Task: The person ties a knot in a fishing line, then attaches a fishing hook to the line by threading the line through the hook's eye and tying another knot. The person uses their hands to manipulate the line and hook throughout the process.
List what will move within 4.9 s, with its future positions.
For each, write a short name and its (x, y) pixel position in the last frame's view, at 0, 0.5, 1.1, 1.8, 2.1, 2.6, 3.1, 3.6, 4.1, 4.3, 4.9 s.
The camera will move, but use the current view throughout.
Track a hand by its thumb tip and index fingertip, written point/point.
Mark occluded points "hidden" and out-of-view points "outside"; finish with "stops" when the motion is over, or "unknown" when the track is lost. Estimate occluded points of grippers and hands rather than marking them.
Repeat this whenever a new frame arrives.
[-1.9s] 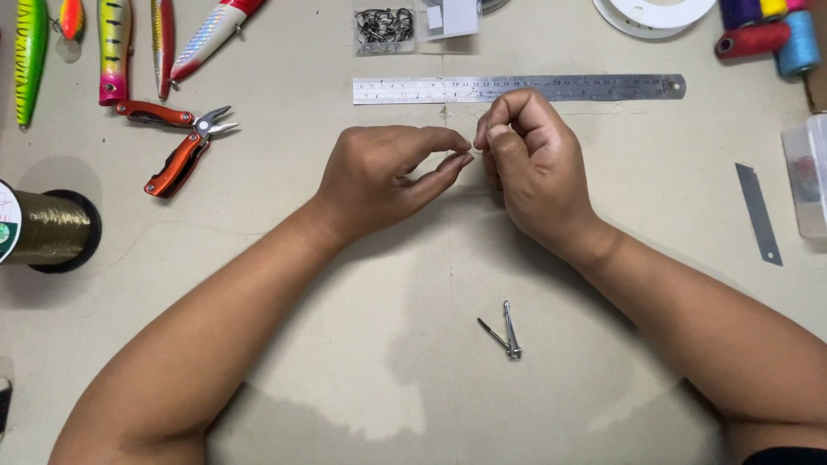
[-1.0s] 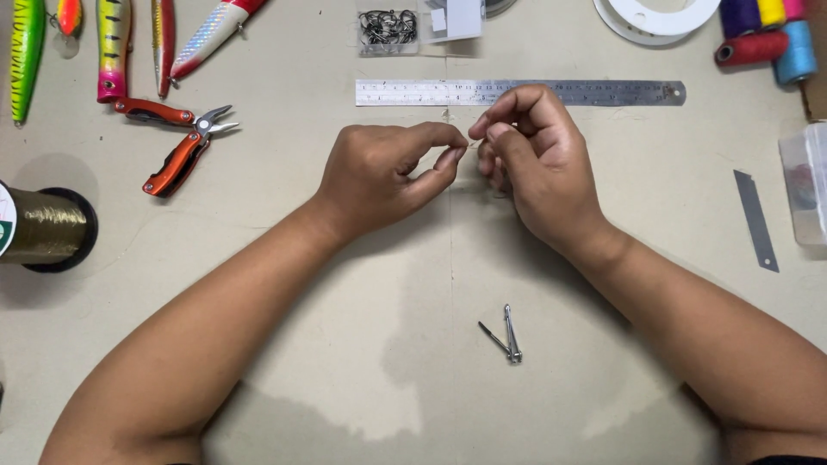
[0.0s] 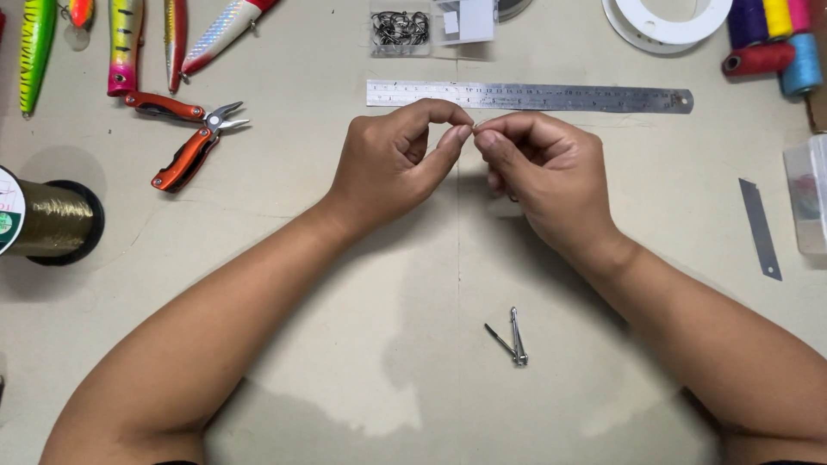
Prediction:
thin fishing line: (474, 129) (478, 128) (479, 127) (484, 123) (480, 122) (470, 131) (462, 127) (454, 131) (470, 136) (465, 148) (464, 151)
left hand: (464, 135)/(464, 129) (461, 136)/(467, 123) (451, 129)/(461, 129) (436, 122)/(450, 120) (436, 116)/(410, 151) (440, 111)/(391, 157) (435, 110)/(391, 157) (423, 92)/(364, 134) (430, 101)/(385, 155) (428, 99)/(383, 152) (421, 121)/(371, 156)
right hand: (484, 138)/(480, 140) (492, 130)/(489, 142) (502, 127)/(499, 137) (519, 126)/(515, 130) (522, 119)/(512, 123) (491, 152)/(502, 161) (488, 135)/(480, 141) (486, 154)/(482, 165) (499, 144)/(516, 173) (489, 160)/(508, 186) (506, 156)/(540, 188)

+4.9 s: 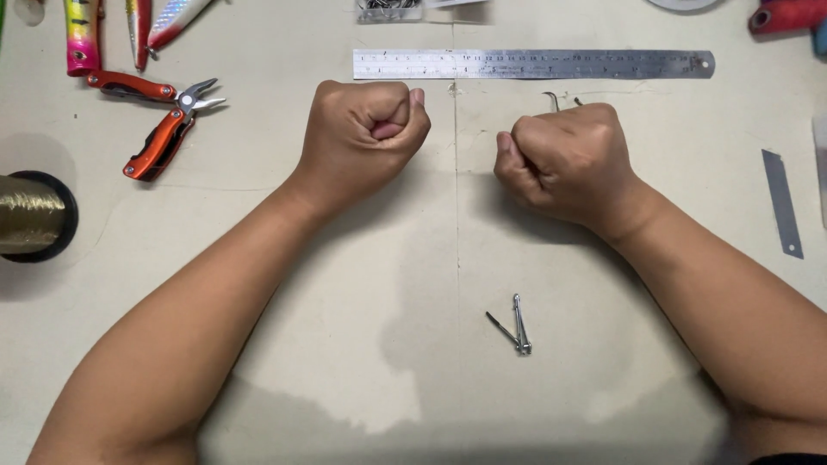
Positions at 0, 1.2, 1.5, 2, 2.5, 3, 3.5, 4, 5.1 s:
thin fishing line: (465, 130) (472, 126) (474, 103) (483, 94) (486, 94) (481, 91) (478, 95) (470, 95) (468, 80)
dark fishing hook: hidden hidden hidden hidden hidden (497, 139) (496, 150) (489, 151) (464, 136)
left hand: (417, 98)/(364, 138) (389, 31)/(384, 19) (460, 88)/(448, 81) (438, 97)/(466, 83) (459, 97)/(466, 89) (452, 82)/(455, 91) (458, 100)/(453, 112) (444, 106)/(454, 104) (442, 89)/(438, 105)
right hand: (511, 134)/(547, 168) (500, 120)/(532, 147) (496, 113)/(505, 127) (501, 99)/(506, 113) (547, 60)/(508, 85) outside (555, 33)/(551, 36) (489, 82)/(481, 105) (497, 57)/(496, 72)

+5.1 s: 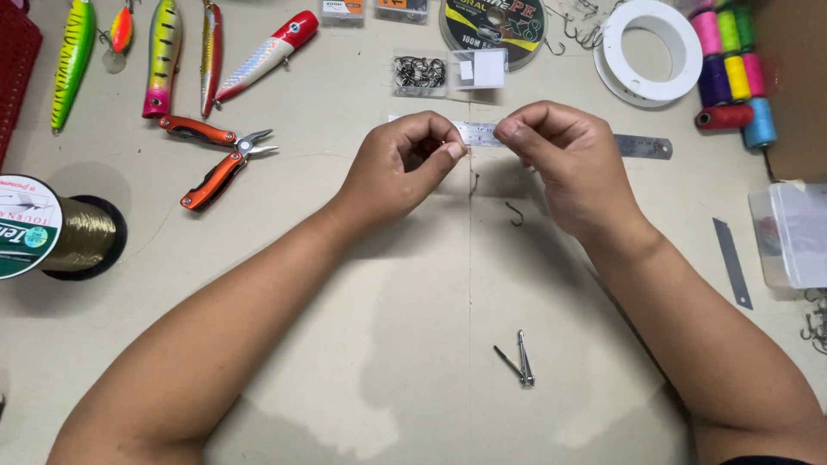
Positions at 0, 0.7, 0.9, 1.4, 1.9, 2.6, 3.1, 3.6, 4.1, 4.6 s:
metal nail clipper: (521, 363) (521, 363) (521, 363) (521, 363) (528, 356) (513, 151) (491, 164) (488, 166) (487, 170) (486, 172)
thin fishing line: (479, 141) (475, 153) (477, 151) (486, 166) (485, 178) (473, 167) stops
dark fishing hook: (474, 185) (462, 187) (463, 188) (467, 187) (468, 196) (458, 193) (452, 189) stops
left hand: (459, 146)/(454, 159) (457, 164)/(455, 169) (458, 164)/(456, 169) (460, 152)/(455, 159) (459, 163)/(454, 170) stops
right hand: (503, 125)/(501, 136) (482, 144)/(477, 150) (487, 138)/(479, 141) (669, 46)/(667, 39) (509, 388)/(518, 318) (510, 175)/(538, 131) (495, 191)/(526, 155) (492, 194)/(521, 158) (489, 190)/(510, 167) (489, 191)/(511, 171)

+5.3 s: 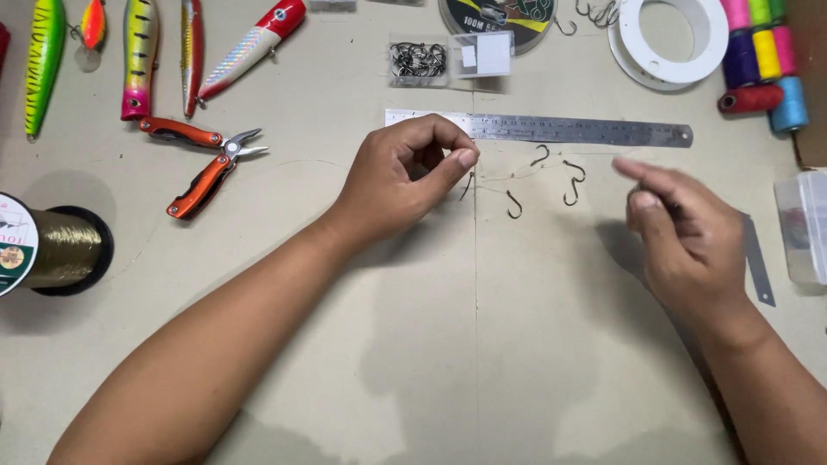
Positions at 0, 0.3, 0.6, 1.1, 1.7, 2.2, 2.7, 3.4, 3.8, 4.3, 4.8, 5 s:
metal nail clipper: (669, 207) (654, 232) (661, 251) stops
thin fishing line: (478, 161) (464, 176) (457, 180) (464, 162) (468, 176) (463, 177) (452, 176) (456, 179) (460, 180) (462, 178) (486, 152) (486, 152)
dark fishing hook: hidden hidden hidden hidden hidden hidden hidden (428, 72) (416, 54) (425, 43) (437, 114) (449, 135)
dark fishing hook: (467, 186) (454, 187) (459, 194) (466, 203) (466, 209) (461, 207) stops
left hand: (468, 154)/(466, 165) (454, 174)/(449, 179) (440, 191)/(446, 188) (441, 185)/(442, 179) (452, 208)/(453, 204) (453, 222)/(450, 218) (410, 57)/(419, 56) (396, 62)/(401, 70) (403, 55)/(417, 40) (416, 33)/(419, 32) (437, 134)/(429, 107) (447, 157)/(442, 132)
right hand: (645, 194)/(625, 165) (610, 240)/(633, 202) (479, 145)/(471, 134) (506, 143)/(482, 132) (482, 148)/(478, 138) (472, 159)/(463, 141) (457, 172)/(452, 169) (464, 174)/(456, 174) (465, 176)/(460, 178) (467, 175)/(468, 181) (496, 160)/(496, 159) (497, 155)/(500, 157)

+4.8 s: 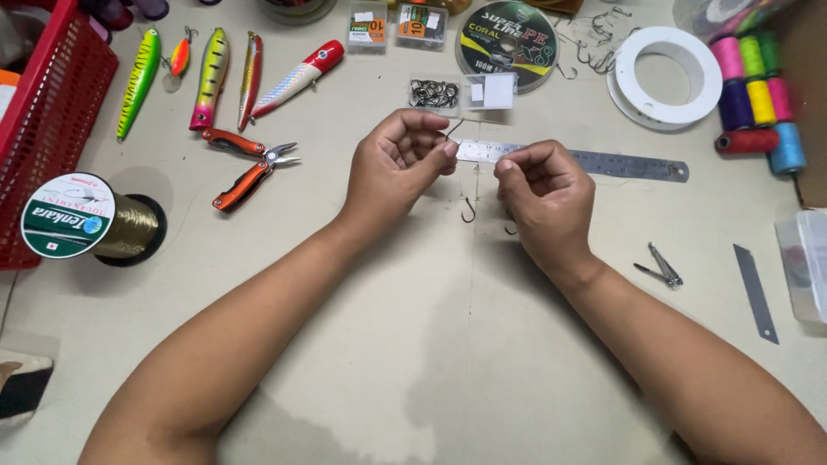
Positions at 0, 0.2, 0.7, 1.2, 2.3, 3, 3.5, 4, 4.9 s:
thin fishing line: (494, 165) (494, 166) (491, 168) (490, 167) (477, 167) (492, 166) (491, 164) (490, 167) (474, 169)
dark fishing hook: (452, 130) (461, 148) (470, 162) (468, 160) (471, 170) (476, 173) (479, 179) (478, 178) (472, 172)
left hand: (451, 147)/(446, 125) (458, 167)/(456, 146) (464, 180)/(464, 163) (462, 177)/(462, 158) (458, 174)/(468, 162) (458, 171)/(469, 165) (461, 177)/(472, 173) (460, 176)/(470, 175) (458, 171)/(465, 170)
right hand: (501, 172)/(503, 172) (503, 168)/(507, 171) (500, 168)/(504, 172) (500, 168)/(504, 169) (482, 173)/(484, 160) (510, 164)/(508, 156) (507, 166)/(507, 156) (506, 166)/(503, 158) (477, 179)/(481, 165)

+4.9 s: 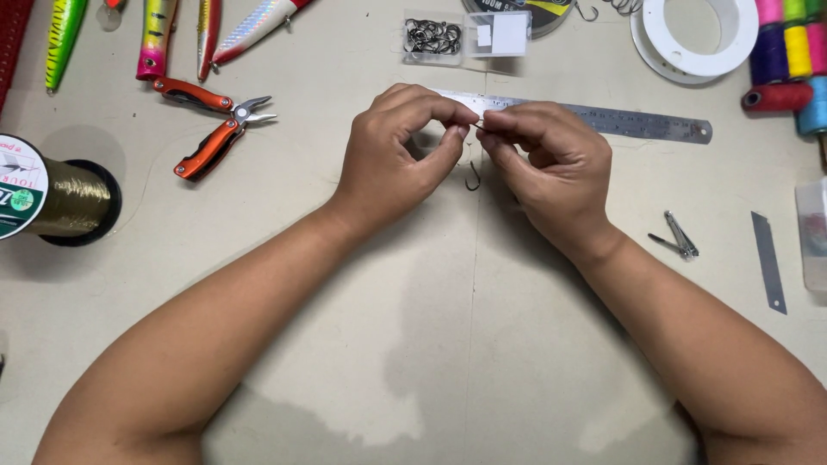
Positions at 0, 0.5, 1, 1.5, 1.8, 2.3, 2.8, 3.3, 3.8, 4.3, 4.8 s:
thin fishing line: (481, 124) (482, 120) (481, 129) (478, 141) (473, 138) (477, 140) (478, 145) (487, 140) (480, 144) (480, 142) (486, 137)
dark fishing hook: (478, 128) (473, 117) (476, 129) (453, 136) (459, 136) (453, 137) (463, 143) stops
left hand: (463, 127)/(471, 124) (455, 117)/(467, 113) (467, 128)/(478, 116) (477, 137)/(469, 139) (469, 130)/(464, 137) (474, 137)/(466, 142) (475, 152)/(499, 123) (470, 139)/(484, 139) (463, 132)/(454, 148) (456, 132)/(459, 141) (447, 131)/(454, 138)
right hand: (484, 136)/(490, 119) (492, 129)/(505, 83) (491, 136)/(513, 102) (473, 144)/(506, 120) (473, 147)/(504, 121) (470, 143)/(503, 122) (480, 146)/(507, 119) (479, 144)/(508, 120) (479, 146)/(510, 120) (485, 141)/(514, 113) (511, 130)/(538, 105)

